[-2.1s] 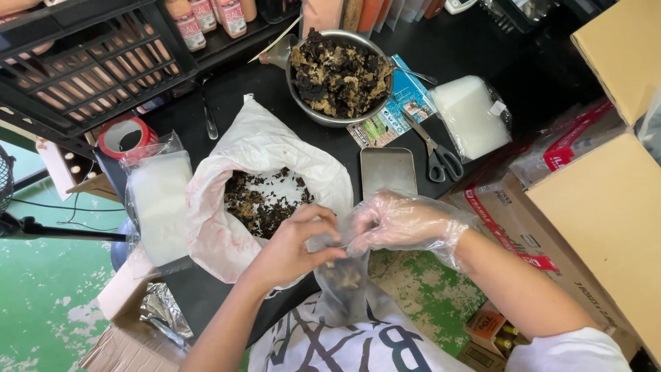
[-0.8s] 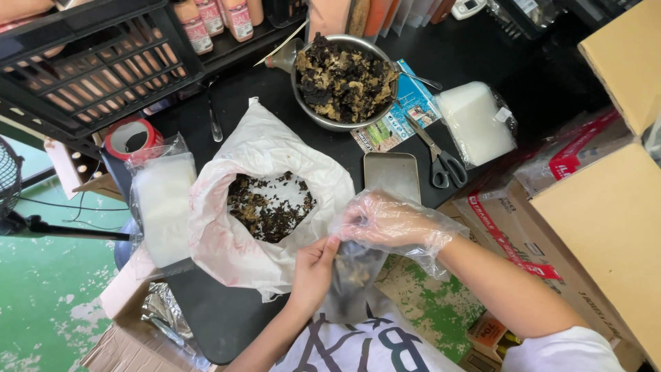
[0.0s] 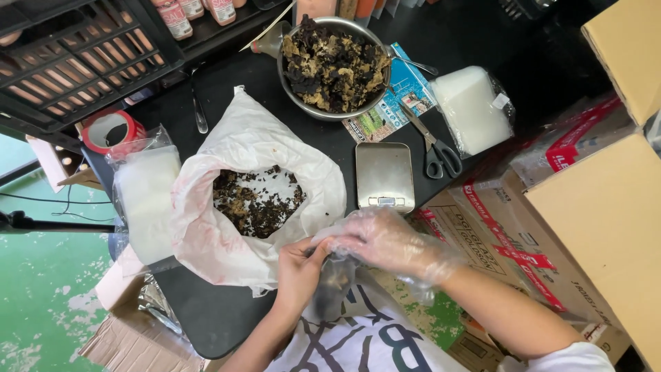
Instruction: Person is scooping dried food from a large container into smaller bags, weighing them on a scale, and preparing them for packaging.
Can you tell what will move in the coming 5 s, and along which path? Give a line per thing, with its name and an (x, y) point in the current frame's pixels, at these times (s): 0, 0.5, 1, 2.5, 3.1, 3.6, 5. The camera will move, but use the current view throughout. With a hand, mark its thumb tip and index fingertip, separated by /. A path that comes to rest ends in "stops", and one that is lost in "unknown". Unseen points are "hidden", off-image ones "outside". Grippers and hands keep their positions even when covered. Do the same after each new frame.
clear zip pouch filled with dried fungus: (333, 279) (324, 281) (324, 278) (365, 254) (380, 167) (423, 124) (448, 128)
gray-handled scissors: (431, 143) (431, 143) (431, 143) (431, 143) (422, 135) (410, 85) (410, 85)
left hand: (336, 240)/(341, 239) (333, 241)/(336, 240) (326, 237)/(330, 241) (386, 246)/(373, 225) (394, 197)/(385, 187) (419, 158)/(406, 152) (180, 233)/(171, 205)
right hand: (331, 254)/(330, 260) (338, 255)/(353, 267) (355, 266)/(366, 274) (378, 226)/(387, 229) (423, 167)/(434, 146) (438, 109)/(423, 110) (245, 211)/(249, 191)

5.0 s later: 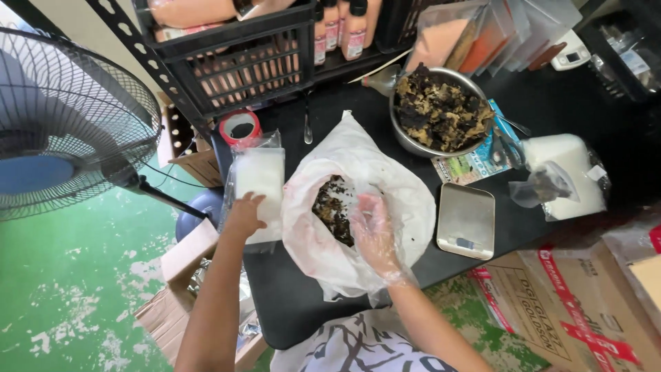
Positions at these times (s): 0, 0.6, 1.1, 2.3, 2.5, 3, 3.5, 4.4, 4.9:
frosted zip pouch: (258, 191) (281, 165) (336, 172) (392, 180) (390, 178) (386, 176) (394, 184) (378, 149) (313, 217)
left hand: (265, 223)/(264, 197) (292, 206)/(290, 203) (357, 206)/(356, 210) (351, 176)/(345, 175) (347, 172)/(340, 167) (349, 172)/(342, 170) (351, 183)/(350, 177) (342, 147)/(343, 149) (368, 221)/(378, 173)
right hand: (353, 213)/(360, 196) (321, 211)/(321, 193) (353, 199)/(350, 199) (430, 213)/(427, 194) (419, 214)/(418, 194) (409, 204)/(408, 184) (423, 199)/(414, 178) (430, 160)/(409, 152) (371, 194)/(371, 193)

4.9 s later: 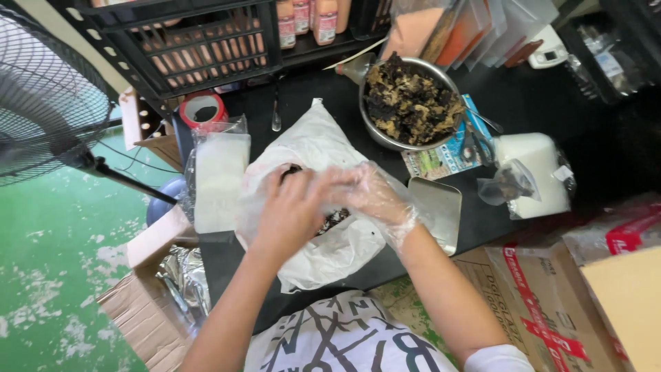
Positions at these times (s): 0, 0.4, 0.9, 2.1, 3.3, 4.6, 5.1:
frosted zip pouch: (258, 217) (244, 298) (230, 301) (259, 337) (257, 214) (338, 179) (339, 174)
left hand: (320, 222)/(328, 173) (291, 294)/(306, 250) (297, 292)/(304, 247) (302, 299)/(310, 245) (261, 210)/(221, 183) (357, 189)/(338, 155) (354, 187)/(333, 147)
right hand: (317, 195)/(319, 193) (284, 227)/(266, 203) (274, 193)/(287, 168) (300, 228)/(298, 179) (328, 217)/(315, 192) (413, 78)/(416, 62) (421, 105)/(418, 83)

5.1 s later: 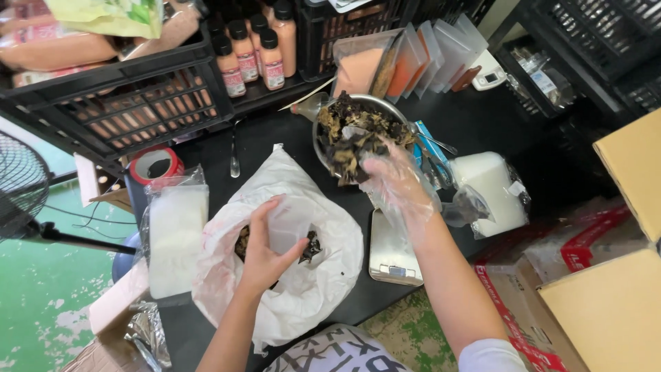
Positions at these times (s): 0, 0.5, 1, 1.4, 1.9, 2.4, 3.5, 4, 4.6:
frosted zip pouch: (290, 227) (296, 272) (290, 250) stops
large clump of dried black fungus: (356, 160) (313, 204) (342, 210) (344, 198) (366, 164) (384, 136) (354, 126) (354, 121) hidden
left hand: (304, 241)/(277, 204) (292, 261)/(297, 222) (336, 249)/(309, 199) (349, 184)/(335, 182) (372, 153)/(367, 153) (366, 131)/(367, 136) (349, 119)/(354, 126) (332, 118)/(336, 122) (309, 115)/(355, 105)
right hand: (354, 160)/(351, 136) (320, 209)/(309, 169) (343, 215)/(347, 183) (351, 190)/(355, 189) (378, 151)/(374, 164) (383, 137)/(390, 123) (371, 112)/(362, 127) (364, 105)/(365, 112) (374, 122)/(388, 99)

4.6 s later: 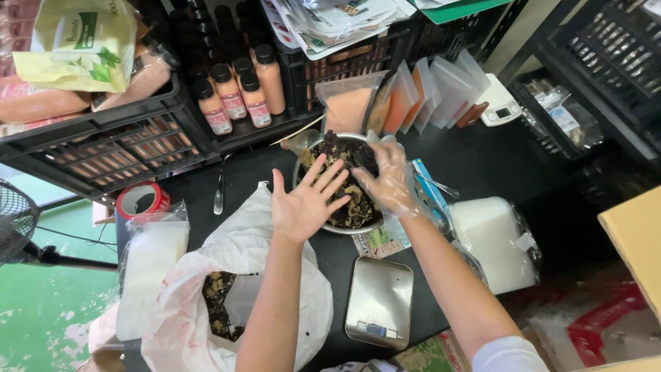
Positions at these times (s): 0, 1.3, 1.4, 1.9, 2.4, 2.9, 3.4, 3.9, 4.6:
frosted zip pouch: (244, 299) (267, 309) (261, 305) (285, 334) outside outside outside outside outside
small tan clump of dried fungus: hidden (364, 199) (361, 198) (289, 266) (297, 305) (297, 324) (291, 319) (291, 326) (309, 321)
left hand: (273, 166)/(326, 155) (271, 332)/(272, 270) (268, 328)/(263, 265) (285, 333)/(285, 276) (306, 354)/(309, 282) (306, 355)/(307, 284) (302, 341)/(333, 303) (294, 353)/(339, 324) (323, 344)/(307, 297)
right hand: (350, 171)/(368, 146) (377, 187)/(378, 183) (370, 194)/(371, 188) (301, 273)/(269, 250) (303, 310)/(281, 286) (313, 339)/(270, 323) (308, 336)/(281, 309) (307, 336)/(273, 312) (321, 337)/(304, 315)

